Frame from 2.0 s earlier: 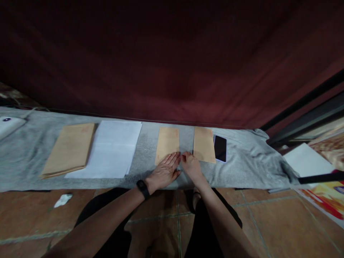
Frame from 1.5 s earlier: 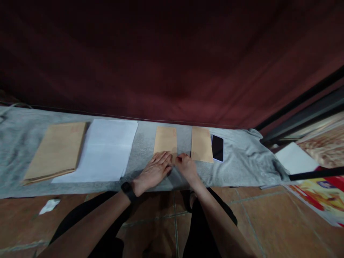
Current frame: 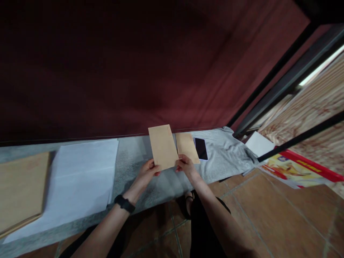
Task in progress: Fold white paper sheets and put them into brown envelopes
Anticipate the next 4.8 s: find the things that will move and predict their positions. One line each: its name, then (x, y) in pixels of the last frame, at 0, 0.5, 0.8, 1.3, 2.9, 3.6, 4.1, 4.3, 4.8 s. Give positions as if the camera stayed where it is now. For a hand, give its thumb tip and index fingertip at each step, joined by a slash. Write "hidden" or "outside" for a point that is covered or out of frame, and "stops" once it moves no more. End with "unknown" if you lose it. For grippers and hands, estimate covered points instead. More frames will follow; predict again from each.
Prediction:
brown envelope: (163, 147) (187, 148) (183, 150) (188, 150) (182, 150) (183, 149) stops
left hand: (163, 166)/(162, 162) (169, 165)/(167, 164) (173, 165)/(171, 164) (185, 159)/(182, 157) (178, 157)/(177, 155) (180, 156)/(178, 154) (182, 165)/(180, 153) (178, 163)/(184, 153) (186, 168)/(188, 166)
right hand: (175, 161)/(178, 159) (197, 158)/(199, 157) (197, 159)/(198, 159) (200, 161)/(200, 161) (195, 161)/(194, 162) (197, 161)/(195, 159) (196, 158)/(196, 157) (198, 160)/(197, 159) (200, 162)/(196, 162)

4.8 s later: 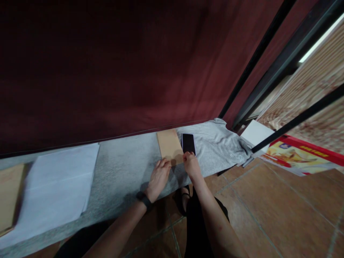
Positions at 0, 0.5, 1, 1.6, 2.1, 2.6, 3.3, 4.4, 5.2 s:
white paper sheet: (59, 186) (59, 186) (59, 186) (57, 189) (71, 189) (106, 180) (130, 169) (128, 167) (126, 166)
left hand: (169, 167)/(173, 165) (167, 171)/(173, 168) (145, 167)/(145, 156) (91, 186)/(80, 184) (99, 197)/(99, 188) (126, 184)/(132, 179) (141, 179)/(141, 166) (143, 182)/(143, 169) (120, 199)/(134, 185)
right hand: (186, 159)/(182, 160) (182, 159)/(180, 160) (176, 157)/(175, 158) (160, 162)/(158, 162) (151, 167)/(147, 169) (137, 166)/(136, 170) (149, 161)/(149, 155) (139, 171)/(139, 162) (148, 172)/(140, 164)

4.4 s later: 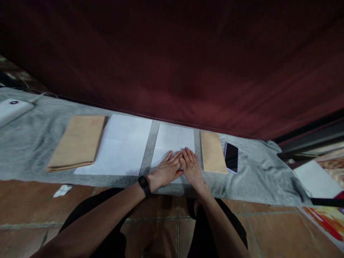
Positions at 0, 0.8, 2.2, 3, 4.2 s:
white paper sheet: (174, 152) (175, 151) (176, 148) (175, 145) (174, 146)
left hand: (182, 173)/(184, 160) (163, 178)/(176, 171) (158, 153)/(157, 155) unknown
right hand: (181, 160)/(182, 151) (188, 165)/(183, 155) (192, 160)/(190, 165) (191, 156)/(189, 160) (191, 155)/(193, 155)

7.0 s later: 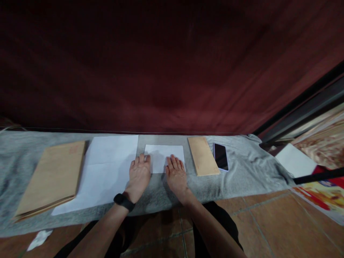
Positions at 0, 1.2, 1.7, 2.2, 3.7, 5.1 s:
left hand: (147, 164)/(150, 158) (152, 162)/(149, 153) (145, 166)/(148, 156) (144, 168)/(147, 158) (157, 160)/(150, 150) (160, 161)/(151, 151)
right hand: (167, 168)/(168, 159) (177, 165)/(179, 155) (176, 163)/(178, 155) (161, 161)/(163, 152) (169, 158)/(172, 149) (175, 158)/(179, 150)

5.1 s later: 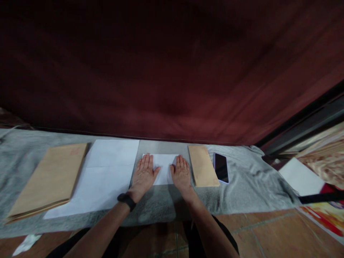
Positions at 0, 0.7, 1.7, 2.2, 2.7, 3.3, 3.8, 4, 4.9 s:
left hand: (159, 168)/(151, 157) (171, 179)/(167, 161) (168, 168)/(176, 178) (170, 172)/(169, 163) (171, 178)/(165, 165) (166, 171)/(163, 160) (153, 166)/(151, 156) (148, 165)/(146, 153) (168, 168)/(166, 159)
right hand: (174, 166)/(179, 157) (181, 160)/(179, 160) (177, 164)/(176, 161) (178, 165)/(176, 163) (178, 164)/(176, 162) (174, 164)/(174, 154) (163, 170)/(163, 161) (163, 171)/(162, 161) (168, 170)/(165, 161)

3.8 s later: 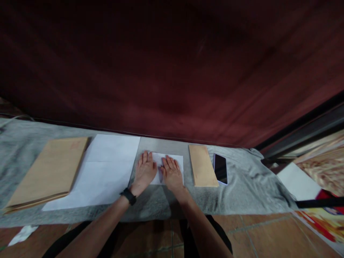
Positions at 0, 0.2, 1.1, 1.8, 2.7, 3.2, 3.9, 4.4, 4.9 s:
left hand: (153, 163)/(151, 153) (148, 162)/(147, 150) (167, 166)/(166, 157) (158, 165)/(153, 155) (156, 166)/(153, 155) (155, 167)/(149, 157) (160, 167)/(158, 156) stops
right hand: (162, 167)/(163, 159) (162, 169)/(162, 159) (168, 169)/(165, 159) (171, 166)/(175, 157) (163, 170)/(165, 160) (170, 167)/(173, 158) (172, 168)/(177, 158) (169, 169)/(172, 158) (165, 170)/(166, 160)

